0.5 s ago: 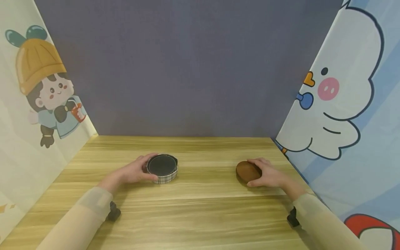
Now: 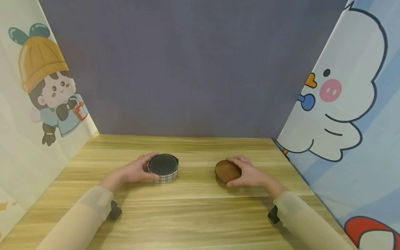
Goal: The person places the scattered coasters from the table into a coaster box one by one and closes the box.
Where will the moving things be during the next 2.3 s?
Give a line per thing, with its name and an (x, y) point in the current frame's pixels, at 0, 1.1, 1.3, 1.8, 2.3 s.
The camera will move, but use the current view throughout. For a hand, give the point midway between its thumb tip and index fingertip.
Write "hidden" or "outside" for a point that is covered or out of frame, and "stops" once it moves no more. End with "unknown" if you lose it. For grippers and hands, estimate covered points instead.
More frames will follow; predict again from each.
round brown wooden coaster: (227, 171) (176, 162) (168, 162) (163, 163) (163, 163)
right hand: (228, 172) (176, 163) (169, 163) (163, 163) (162, 163)

